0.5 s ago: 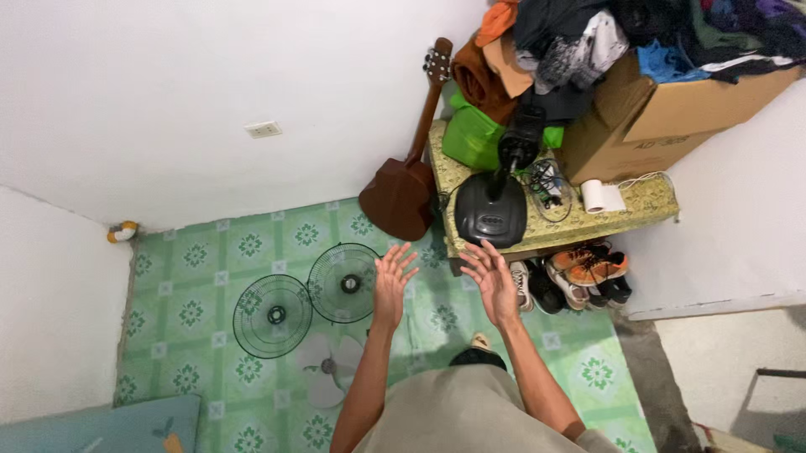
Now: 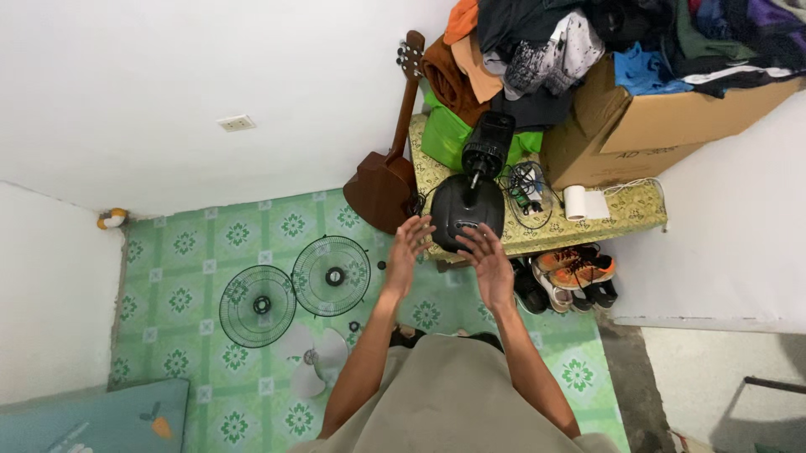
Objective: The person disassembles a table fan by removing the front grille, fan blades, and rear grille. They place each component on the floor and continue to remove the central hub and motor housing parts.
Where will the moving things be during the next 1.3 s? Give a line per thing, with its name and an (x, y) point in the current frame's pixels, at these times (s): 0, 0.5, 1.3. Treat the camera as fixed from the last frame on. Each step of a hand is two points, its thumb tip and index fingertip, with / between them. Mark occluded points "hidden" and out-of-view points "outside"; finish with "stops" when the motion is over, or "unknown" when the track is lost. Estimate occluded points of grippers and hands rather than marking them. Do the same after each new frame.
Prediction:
black table fan body: (475, 184) (475, 184) (491, 153)
left hand: (400, 229)/(420, 216) (442, 152)/(447, 143) (526, 96)/(493, 84)
right hand: (500, 243)/(480, 225) (506, 182)/(503, 171) (532, 116)/(528, 112)

